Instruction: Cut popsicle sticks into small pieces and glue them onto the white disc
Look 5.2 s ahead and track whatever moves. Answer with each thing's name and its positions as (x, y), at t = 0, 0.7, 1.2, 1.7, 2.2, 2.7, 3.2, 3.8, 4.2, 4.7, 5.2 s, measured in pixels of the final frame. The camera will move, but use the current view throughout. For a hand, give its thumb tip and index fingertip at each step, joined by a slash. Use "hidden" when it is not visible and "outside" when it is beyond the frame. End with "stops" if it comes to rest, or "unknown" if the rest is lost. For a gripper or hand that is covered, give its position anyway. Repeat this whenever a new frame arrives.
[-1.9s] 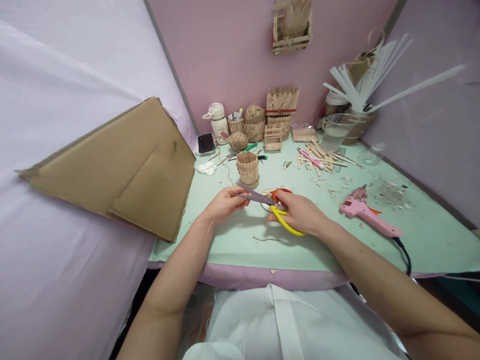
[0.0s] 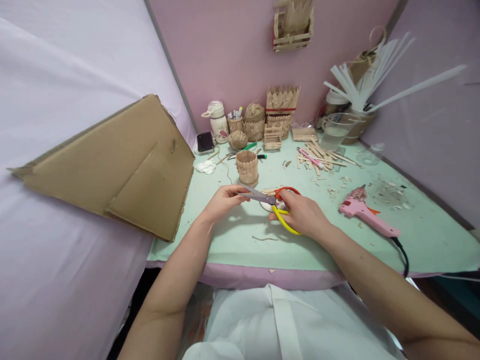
scissors with yellow and red handles: (274, 202) (274, 202) (274, 202) (274, 202) (277, 195) (268, 181) (263, 190) stops
wooden popsicle stick: (245, 196) (245, 195) (245, 194) (244, 192) (242, 183) (237, 188) (238, 188) (241, 192) stops
left hand: (246, 199)/(253, 194) (248, 198)/(252, 196) (248, 198)/(252, 195) (250, 197)/(252, 196) (244, 187)/(247, 179) (240, 184)/(238, 183) (241, 184)/(239, 179) (242, 187)/(239, 182) (242, 187)/(239, 183) stops
right hand: (272, 211)/(278, 203) (272, 211)/(279, 203) (272, 211)/(279, 204) (272, 210)/(279, 204) (273, 204)/(282, 203) (263, 194)/(279, 193) (262, 199)/(267, 190) (260, 200)/(267, 192) (260, 201)/(267, 194) (260, 202)/(267, 195) (261, 201)/(271, 198)

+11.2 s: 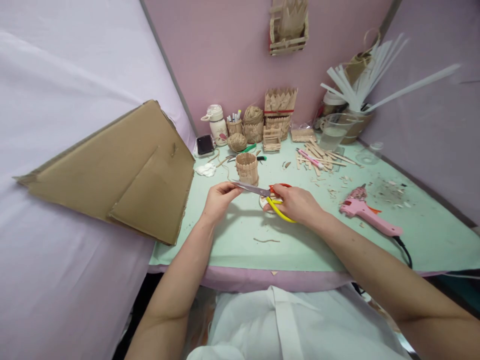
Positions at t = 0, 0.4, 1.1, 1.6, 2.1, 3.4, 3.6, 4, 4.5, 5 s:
scissors with yellow and red handles: (269, 194) (269, 191) (268, 191) (265, 195) (264, 195) (265, 195) (268, 191) (276, 181) stops
wooden popsicle stick: (239, 187) (236, 184) (234, 193) (241, 195) (246, 197) (245, 198) (244, 197) (249, 201) (256, 214) (257, 211)
left hand: (242, 190)/(242, 188) (239, 185)/(238, 181) (238, 185)/(234, 178) (240, 189)/(237, 183) (243, 190)/(239, 185) (243, 189)/(240, 186) (245, 189)/(242, 187) (251, 194)/(242, 184) (260, 204)/(253, 193) (262, 206)/(257, 199)
right hand: (266, 203)/(274, 198) (265, 200)/(278, 200) (265, 201)/(274, 198) (262, 204)/(269, 198) (261, 204)/(269, 199) (261, 204)/(270, 201) (263, 200)/(274, 200) (261, 194)/(271, 193) (260, 198)/(269, 193) (264, 192)/(272, 191)

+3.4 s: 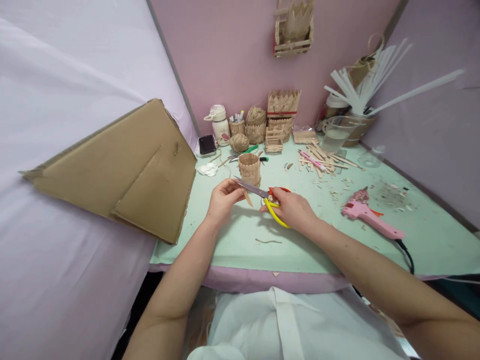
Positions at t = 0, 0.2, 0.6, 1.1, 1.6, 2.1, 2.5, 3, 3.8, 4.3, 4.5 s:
scissors with yellow and red handles: (268, 196) (271, 192) (280, 181) (281, 183) (282, 180) (282, 180) (279, 183) (281, 180) (272, 207) (276, 210) (283, 215)
wooden popsicle stick: (248, 198) (248, 197) (252, 201) (259, 214) (260, 211) (259, 211) (257, 215) (258, 209) (252, 198) (258, 202) (265, 205)
left hand: (246, 189)/(243, 186) (248, 190)/(245, 187) (254, 194)/(245, 184) (264, 204)/(256, 193) (265, 206)/(260, 200) (265, 206)/(259, 198) (264, 205)/(259, 198) (262, 204)/(260, 203) (255, 195)/(253, 195) (262, 198)/(260, 202) (269, 202)/(266, 206)
right hand: (264, 204)/(273, 202) (265, 201)/(277, 201) (265, 195)/(274, 194) (264, 199)/(273, 193) (267, 193)/(275, 191) (265, 195)/(274, 193) (263, 199)/(271, 196) (267, 194)/(273, 195) (268, 220)/(282, 226) (271, 223)/(287, 230) (277, 224)/(294, 236)

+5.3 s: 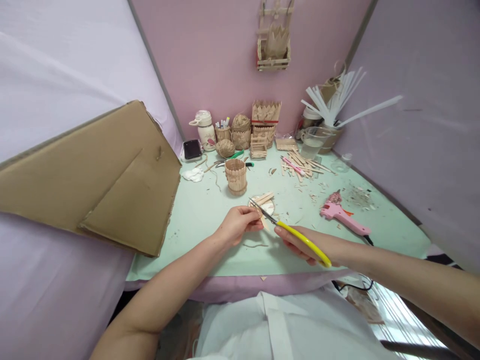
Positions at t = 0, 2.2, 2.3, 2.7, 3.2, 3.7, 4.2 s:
scissors with yellow and red handles: (278, 224) (291, 175) (290, 176) stops
wooden popsicle stick: (262, 218) hidden hidden (254, 196) (252, 197) (249, 197) (250, 192)
left hand: (265, 213)/(264, 216) (264, 208)/(267, 211) (263, 208)/(266, 211) (264, 202)/(265, 201) (266, 203)/(265, 203) (268, 203)/(265, 200) (265, 197)/(261, 190)
right hand: (275, 234)/(294, 246) (280, 179)/(284, 188) (280, 180)/(286, 187) (278, 182)/(285, 189) (280, 183)/(285, 189) (281, 182)/(286, 190) (273, 187)/(282, 192)

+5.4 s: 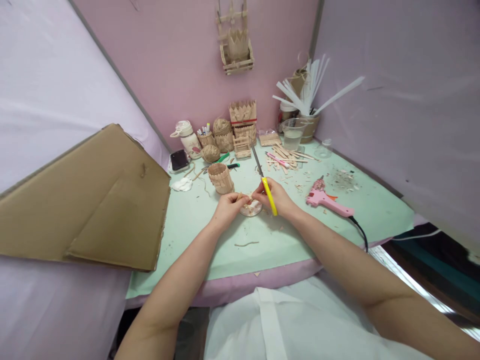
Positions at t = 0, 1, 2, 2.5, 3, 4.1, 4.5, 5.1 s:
scissors with yellow and red handles: (263, 179) (265, 178) (266, 178) (263, 181) (257, 188) (245, 208) stops
wooden popsicle stick: hidden (234, 197) (232, 199) (233, 197) (225, 198) (223, 198) (224, 198) (226, 201)
right hand: (254, 196)/(260, 191) (255, 192)/(262, 189) (257, 191)/(263, 189) (253, 194)/(260, 192) (250, 198)/(259, 197) (238, 217)/(245, 221) (238, 217)/(245, 223) (237, 219)/(244, 225)

